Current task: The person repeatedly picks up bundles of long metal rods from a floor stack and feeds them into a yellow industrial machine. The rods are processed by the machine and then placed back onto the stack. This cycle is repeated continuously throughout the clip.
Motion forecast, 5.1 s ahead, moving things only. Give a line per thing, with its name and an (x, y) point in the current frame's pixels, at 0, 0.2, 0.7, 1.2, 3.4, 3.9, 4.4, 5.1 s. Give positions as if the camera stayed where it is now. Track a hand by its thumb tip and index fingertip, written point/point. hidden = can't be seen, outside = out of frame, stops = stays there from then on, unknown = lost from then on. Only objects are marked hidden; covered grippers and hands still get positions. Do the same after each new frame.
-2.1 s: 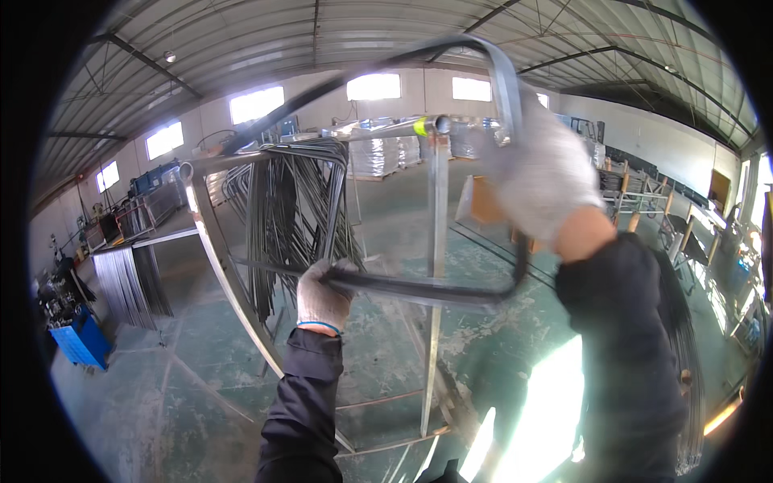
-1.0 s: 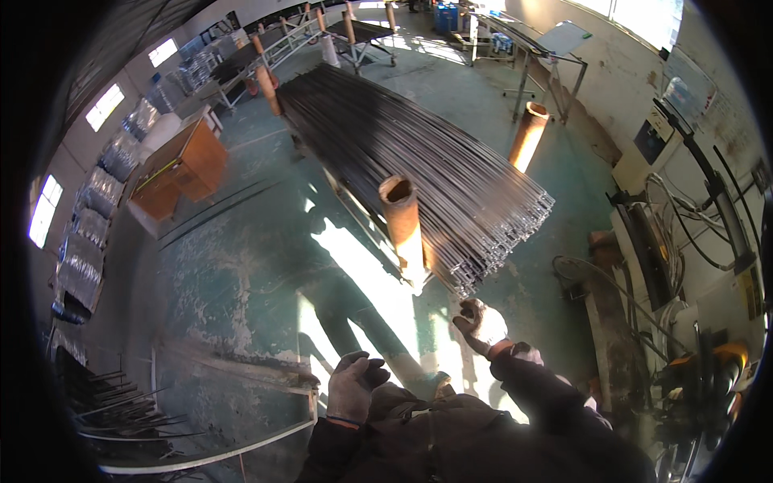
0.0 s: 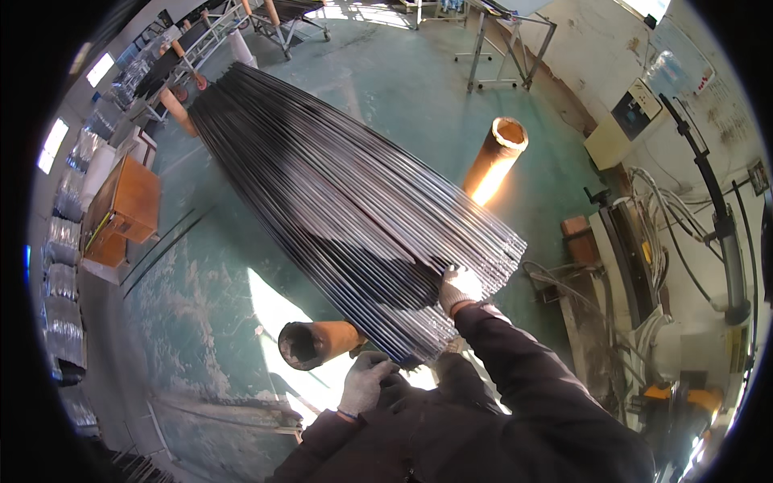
bundle of long dark metal rods: hidden hidden hidden (351, 199) (667, 450) (661, 448) (667, 448) (655, 462)
left hand: (387, 370)/(385, 362) (413, 361)/(413, 357) (429, 369)/(433, 362) (419, 345)/(418, 342) (690, 297)/(685, 305) (682, 315)/(678, 320) (681, 326)/(679, 336) (676, 356)/(671, 363)
right hand: (441, 282)/(453, 273) (436, 288)/(445, 285) (428, 295)/(431, 290) (430, 282)/(440, 279) (664, 466)/(668, 460) (653, 450)/(651, 448) (659, 463)/(659, 453) (613, 459)/(613, 457)

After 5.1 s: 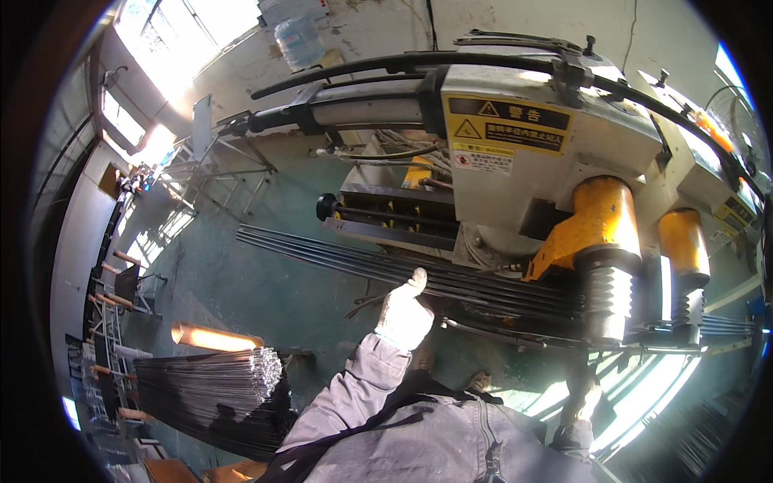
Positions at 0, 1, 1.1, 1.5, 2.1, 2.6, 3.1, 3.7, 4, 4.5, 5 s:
bundle of long dark metal rods: (638, 328) (626, 321) (392, 313) (540, 307) (624, 319) (624, 319) (624, 319) (625, 326) (639, 323) (626, 317) (625, 316)
left hand: (423, 280)/(429, 292) (253, 231)/(254, 221) (252, 232)/(254, 222) (236, 234)/(251, 227) (402, 320)/(402, 312) (407, 322)/(410, 313) (368, 285)/(356, 296) (304, 172)/(320, 168) (399, 84)/(395, 62) (657, 100)/(649, 71) (642, 95)/(644, 75)
right hand: (577, 374)/(577, 370) (524, 427)/(513, 433) (516, 429)/(507, 437) (508, 400)/(503, 405) (558, 393)/(559, 395) (538, 399)/(537, 405) (608, 367)/(607, 361) (647, 309)/(636, 297) (644, 298)/(647, 284) (648, 297)/(648, 281) (650, 295)/(643, 281)

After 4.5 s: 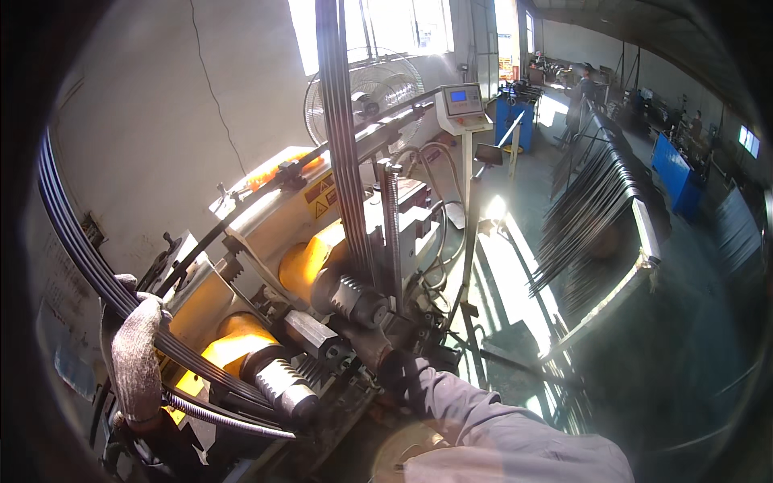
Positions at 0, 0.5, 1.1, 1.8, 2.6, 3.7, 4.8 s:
bundle of long dark metal rods: (326, 365) (328, 362) (331, 360) (328, 362) (328, 363) (397, 413) hidden
left hand: (145, 307)/(138, 290) (147, 306)/(143, 288) (138, 301)/(151, 301) (115, 287)/(113, 280) (132, 314)/(138, 311) outside unknown
right hand: (336, 327)/(330, 317) (335, 324)/(330, 320) (336, 334)/(330, 321) (340, 335)/(334, 322) (354, 344)/(344, 334) (393, 379)/(387, 365) unknown

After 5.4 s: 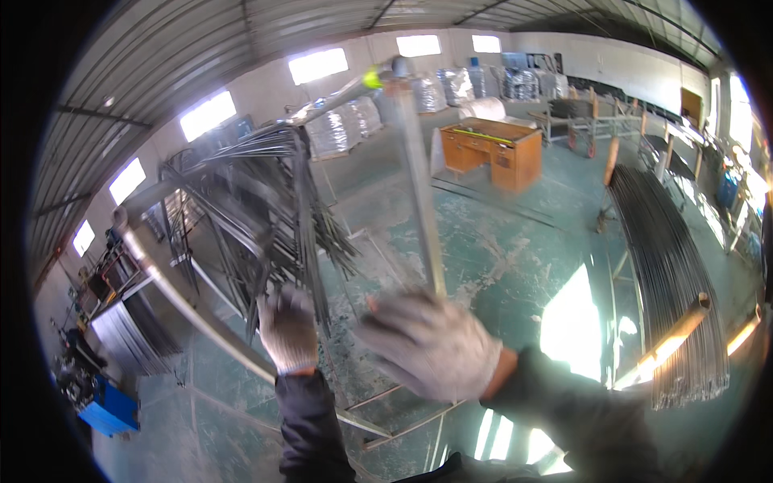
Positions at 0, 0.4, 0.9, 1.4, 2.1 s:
left hand: (269, 303)/(280, 294) (508, 403)/(510, 408) (689, 320)/(690, 315) (711, 304)/(714, 298) (701, 303)/(700, 301)
right hand: (387, 363)/(369, 317) (588, 426)/(592, 421) (680, 402)/(683, 403) (706, 376)/(715, 374) (701, 368)/(706, 371)

